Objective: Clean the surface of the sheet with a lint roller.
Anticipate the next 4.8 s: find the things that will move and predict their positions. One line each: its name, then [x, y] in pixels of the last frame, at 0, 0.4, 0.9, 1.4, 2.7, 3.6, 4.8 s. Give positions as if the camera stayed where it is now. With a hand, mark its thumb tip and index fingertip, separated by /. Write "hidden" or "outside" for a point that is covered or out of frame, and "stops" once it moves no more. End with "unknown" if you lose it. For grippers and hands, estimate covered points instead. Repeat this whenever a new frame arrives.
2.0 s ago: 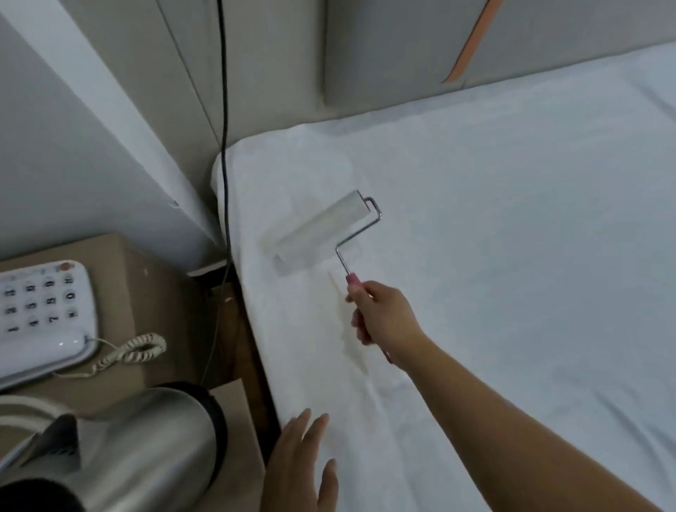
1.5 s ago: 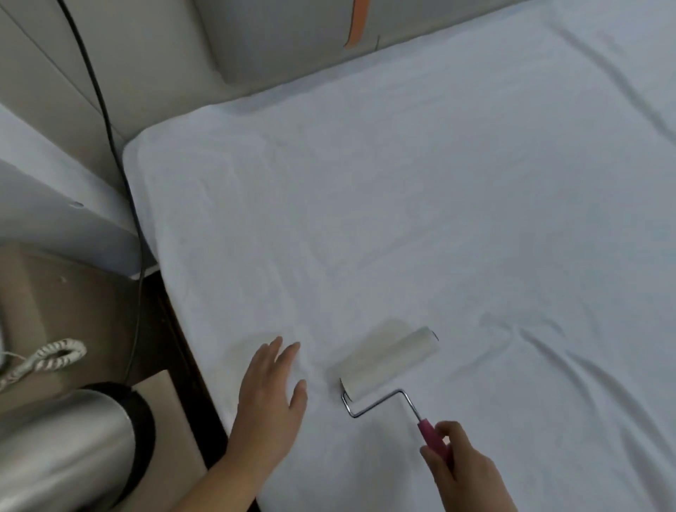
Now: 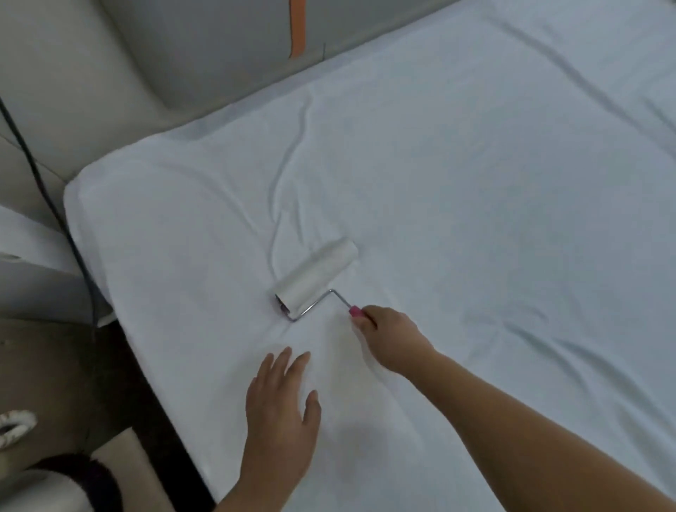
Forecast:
lint roller with pink handle: [317, 278] [464, 331] [395, 221] [312, 127] [481, 204] [380, 85] [546, 239]
left hand: [312, 392]/[306, 357] [375, 398]/[370, 358] [354, 299]/[340, 274] [337, 299]/[328, 269] [393, 265]/[386, 242] [388, 271]/[388, 241] [444, 209]/[431, 183]
right hand: [355, 312]/[364, 333] [520, 390]/[508, 393] [432, 246]/[433, 263] [341, 148]/[350, 165] [522, 229]/[511, 242] [405, 105]/[411, 122] [589, 276]/[588, 292]

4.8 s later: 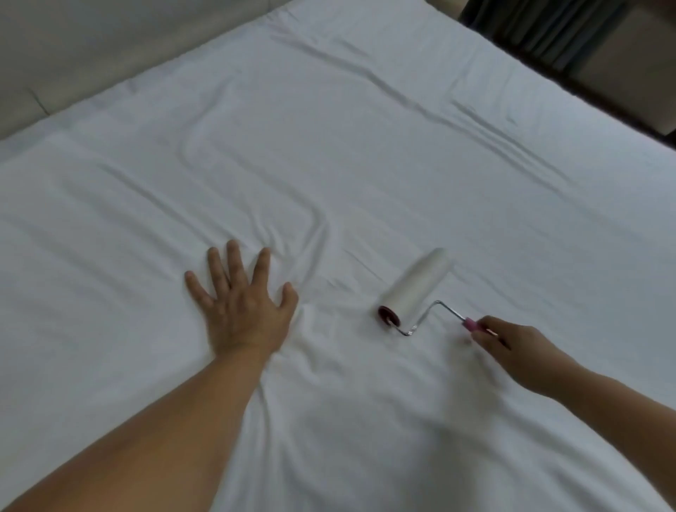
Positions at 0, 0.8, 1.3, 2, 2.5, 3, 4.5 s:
lint roller with pink handle: [416, 288] [249, 135] [244, 124] [459, 232] [317, 127] [246, 75] [393, 145]
left hand: [287, 287]/[262, 254] [281, 293]/[261, 258] [282, 295]/[262, 262] [383, 259]/[362, 232] [374, 270]/[357, 235] [368, 261]/[351, 230] [371, 265]/[353, 237]
right hand: [473, 328]/[478, 343] [290, 160]/[300, 175] [290, 148]/[299, 161] [514, 250]/[523, 269] [352, 140]/[363, 160] [282, 91]/[292, 106] [426, 161]/[433, 179]

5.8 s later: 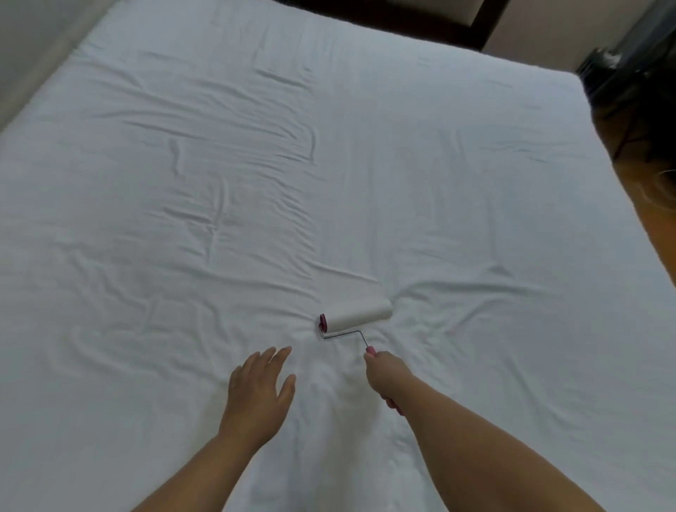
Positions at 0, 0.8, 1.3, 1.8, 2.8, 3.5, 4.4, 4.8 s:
lint roller with pink handle: [356, 315] outside outside outside outside outside outside outside
left hand: [289, 375]/[286, 348] outside outside outside outside outside outside outside
right hand: [370, 354]/[370, 368] outside outside outside outside outside outside outside

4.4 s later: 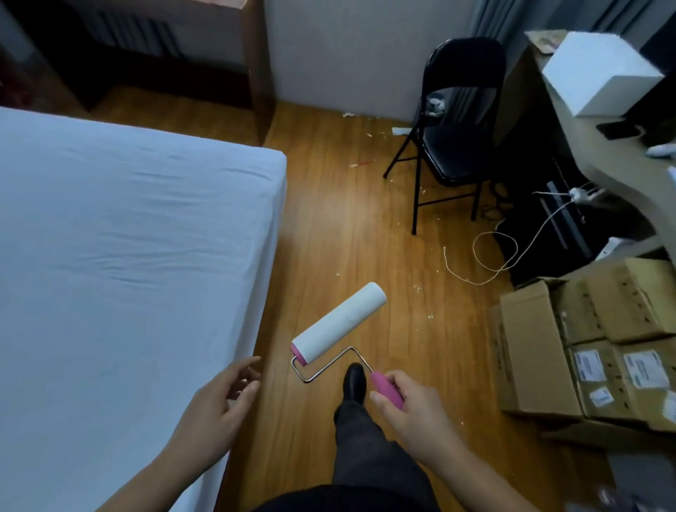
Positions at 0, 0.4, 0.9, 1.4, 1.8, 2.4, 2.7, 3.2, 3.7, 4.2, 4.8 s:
lint roller with pink handle: [339, 323] [339, 124] [330, 11] outside outside outside outside outside outside outside outside
left hand: [258, 383]/[265, 364] [288, 194]/[291, 176] [285, 38]/[287, 26] outside outside outside outside outside outside outside outside
right hand: [369, 395]/[375, 392] [376, 174]/[379, 171] [356, 51]/[360, 52] outside outside outside outside outside outside outside outside

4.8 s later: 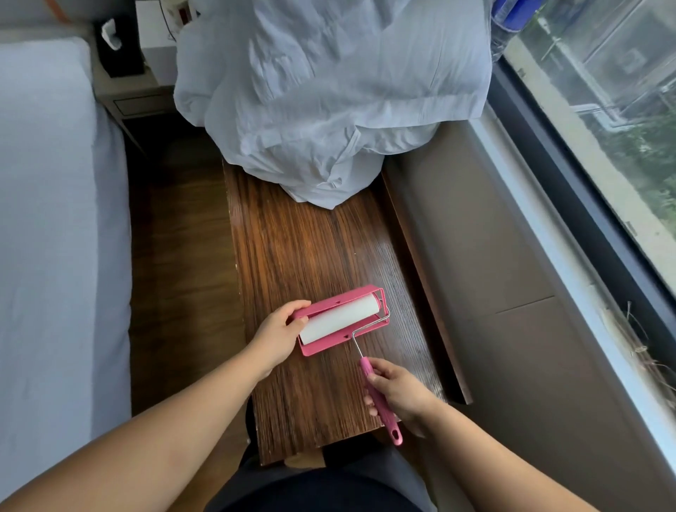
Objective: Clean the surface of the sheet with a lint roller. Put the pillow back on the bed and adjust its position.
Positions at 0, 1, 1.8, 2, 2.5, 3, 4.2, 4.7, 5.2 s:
lint roller with pink handle: [341, 319] [369, 301] [351, 306] [351, 306] hidden hidden hidden hidden hidden
pink plastic roller cover: [338, 320] [365, 295] [359, 296] [359, 296] [359, 296] [359, 296] hidden hidden hidden
white pillow: [312, 37] [312, 37] [312, 37] [312, 37] [312, 37] [312, 37] outside outside outside
left hand: [304, 314]/[314, 300] [335, 311]/[322, 273] [128, 384]/[136, 368] [21, 373]/[36, 359] outside/[9, 199] outside outside outside unknown
right hand: [369, 376]/[357, 366] [378, 346]/[385, 337] [273, 370]/[276, 365] [200, 363]/[201, 360] [181, 205]/[182, 195] outside outside outside outside

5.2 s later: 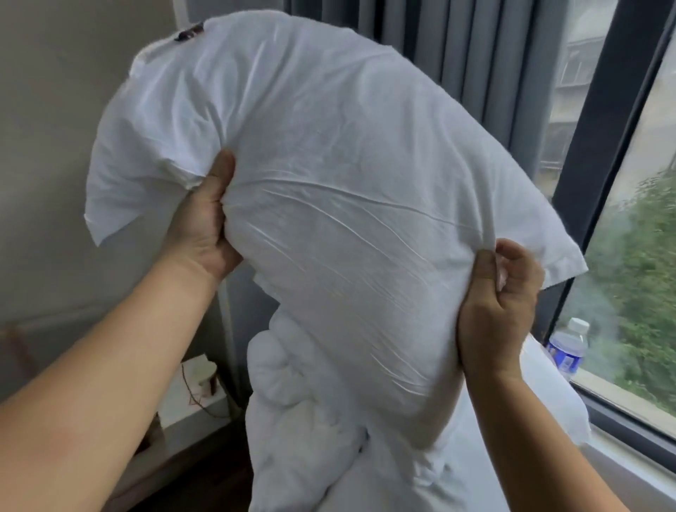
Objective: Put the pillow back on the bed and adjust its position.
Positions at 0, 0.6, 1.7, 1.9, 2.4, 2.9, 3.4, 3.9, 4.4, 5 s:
white pillow: [338, 206] outside outside outside outside outside outside outside outside outside
left hand: [235, 156]/[267, 158] outside outside outside outside outside outside outside outside outside
right hand: [485, 251]/[492, 242] [93, 397]/[116, 408] outside outside outside outside outside outside outside outside

